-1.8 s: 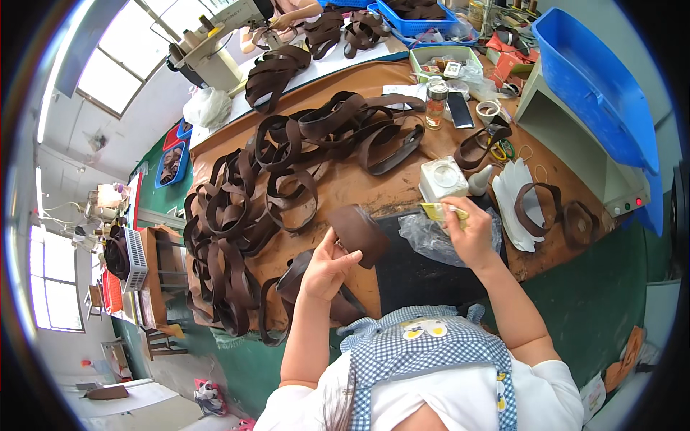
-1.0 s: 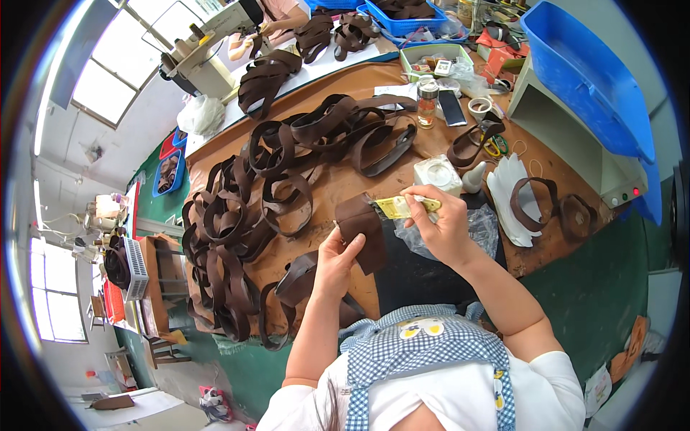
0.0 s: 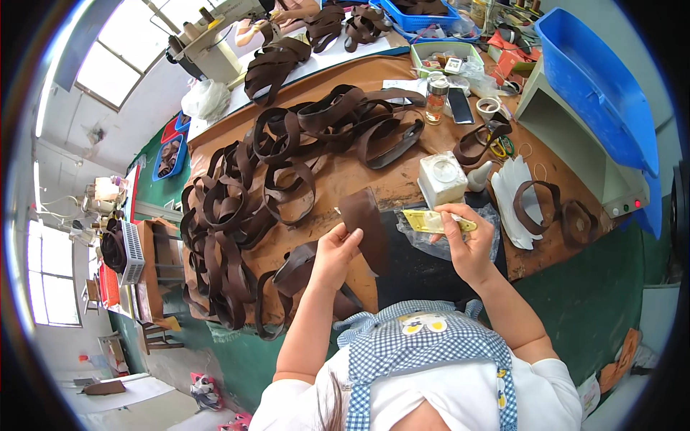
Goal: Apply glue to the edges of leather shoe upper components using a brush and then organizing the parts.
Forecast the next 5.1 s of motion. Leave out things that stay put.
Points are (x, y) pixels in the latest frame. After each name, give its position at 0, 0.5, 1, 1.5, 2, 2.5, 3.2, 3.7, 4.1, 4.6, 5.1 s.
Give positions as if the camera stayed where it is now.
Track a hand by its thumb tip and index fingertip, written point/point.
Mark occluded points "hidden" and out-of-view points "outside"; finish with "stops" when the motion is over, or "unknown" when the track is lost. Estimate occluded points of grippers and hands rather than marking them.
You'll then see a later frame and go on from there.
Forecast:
yellow glue brush: (434, 222) (430, 221) (404, 223) (415, 248) (410, 237) (441, 201) (507, 249) (500, 239) (454, 233) (466, 227) (463, 212)
brown leather loop: (364, 226) (369, 233) (374, 234) (369, 236) (365, 227) (349, 217) (380, 77) (399, 101) stops
brown leather loop: (298, 268) (298, 268) (298, 268) (298, 268) (298, 268) (298, 268) (298, 268) (298, 268) (298, 268) (306, 242) (368, 233)
left hand: (362, 232)/(364, 222) (360, 233)/(359, 223) (355, 225)/(360, 221) (342, 222)/(348, 219) (348, 221)/(354, 215) (339, 225)/(340, 216) (393, 96)/(381, 88) (409, 153)/(409, 148) (346, 289)/(347, 283) (302, 263)/(294, 257) (372, 243)/(358, 219)
right hand: (445, 217)/(436, 213) (440, 215)/(432, 212) (411, 222)/(408, 216) (423, 251)/(415, 243) (418, 240)/(410, 230) (447, 203)/(441, 197) (516, 243)/(510, 242) (510, 234)/(503, 233) (462, 225)/(455, 223) (470, 220)/(468, 219) (468, 210)/(468, 207)

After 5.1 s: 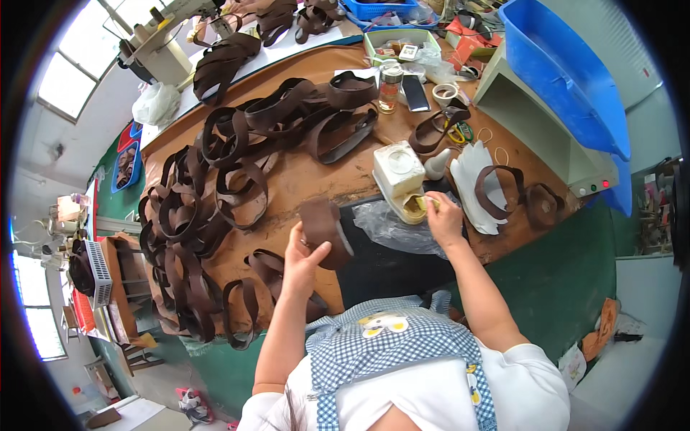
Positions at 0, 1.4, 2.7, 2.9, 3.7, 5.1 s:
yellow glue brush: (424, 203) (364, 244) (354, 219) (358, 239) (353, 255) (522, 296)
brown leather loop: (325, 233) (319, 223) (318, 234) (318, 238) (317, 241) (499, 144)
left hand: (329, 243)/(313, 219) (324, 238)/(313, 215) (305, 224)/(306, 206) (293, 219)/(297, 206) (277, 218)/(293, 207) (466, 149)/(463, 141)
right hand: (429, 200)/(429, 197) (375, 249)/(371, 239) (365, 216)/(359, 208) (368, 243)/(360, 234) (377, 266)/(366, 260) (536, 295)/(529, 293)

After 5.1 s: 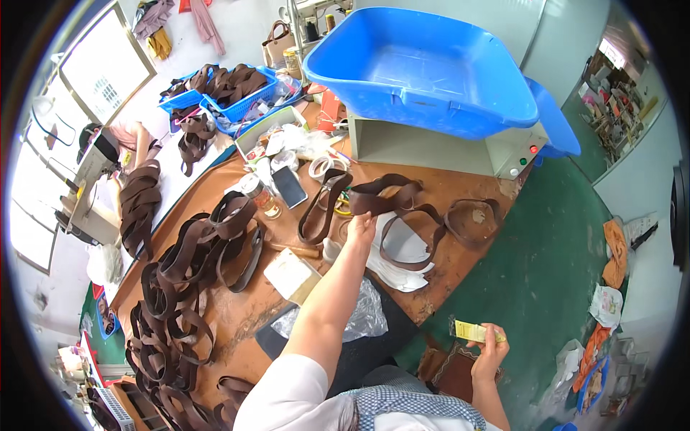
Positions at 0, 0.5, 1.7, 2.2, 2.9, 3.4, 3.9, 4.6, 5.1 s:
yellow glue brush: (475, 333) (397, 308) (331, 294) (335, 312) (232, 347) (260, 378) (287, 354) (236, 356) (274, 384)
brown leather loop: (237, 390) (237, 390) (221, 370) (204, 364) (206, 359) (207, 372) (191, 374) (199, 390) (212, 388)
brown leather loop: hidden hidden (250, 328) (229, 324) stops
left hand: (364, 211)/(359, 203) (336, 329)/(340, 322) (228, 371)/(226, 365) (241, 376)/(220, 358) (249, 370)/(228, 354) (227, 366)/(220, 349) (226, 371)/(214, 349) (236, 371)/(219, 351) (230, 364)/(229, 349)
right hand: (491, 325)/(483, 325) (407, 297)/(400, 298) (330, 291)/(330, 287) (334, 298)/(333, 304) (235, 341)/(231, 337) (266, 375)/(257, 372) (292, 350)/(285, 346) (240, 350)/(234, 344) (283, 384)/(270, 380)

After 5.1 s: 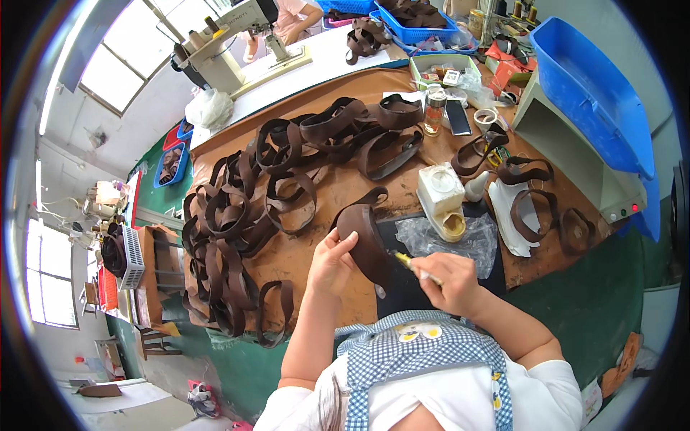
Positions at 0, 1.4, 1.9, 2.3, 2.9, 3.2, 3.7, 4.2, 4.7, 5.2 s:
yellow glue brush: (416, 268) (414, 257) (453, 236) (460, 237) (463, 225) (459, 222) (449, 228) (402, 220) (421, 255) (442, 236)
brown leather loop: (365, 244) (355, 251) (249, 222) (251, 229) stops
brown leather loop: (364, 201) (364, 201) (364, 201) (364, 201) (354, 219) (350, 219) (355, 214) (355, 209) (366, 227) (331, 238)
left hand: (354, 237)/(355, 223) (340, 227)/(344, 226) (255, 237)/(246, 228) (264, 248)/(265, 243) (341, 248)/(320, 240) (360, 255)/(351, 240) (365, 250)/(357, 229) (374, 255)/(364, 229) (349, 234)/(354, 223) (377, 253)/(363, 224)
right hand: (423, 272)/(418, 262) (429, 254)/(422, 247) (461, 229)/(455, 227) (466, 230)/(462, 229) (468, 221)/(467, 219) (462, 220)/(463, 217) (462, 214)/(453, 219) (410, 216)/(405, 211) (430, 256)/(425, 249) (453, 229)/(444, 225)

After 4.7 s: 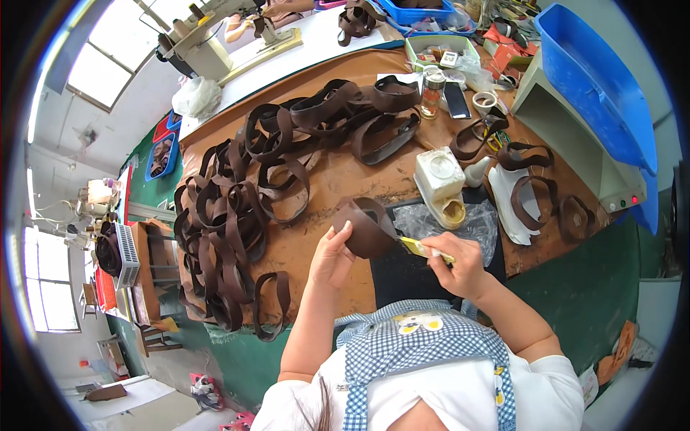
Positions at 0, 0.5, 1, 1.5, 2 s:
yellow glue brush: (423, 249) (444, 229) (400, 230) (380, 233) (394, 251)
brown leather loop: (365, 226) (323, 236) (307, 269) (309, 267) (335, 259)
left hand: (347, 225)/(352, 214) (376, 245)/(360, 215) (356, 259)/(344, 241) (358, 264)/(346, 246) (354, 248)/(347, 229)
right hand: (432, 250)/(427, 243) (456, 221)/(446, 217) (410, 222)/(401, 218) (387, 224)/(379, 221) (402, 254)/(395, 245)

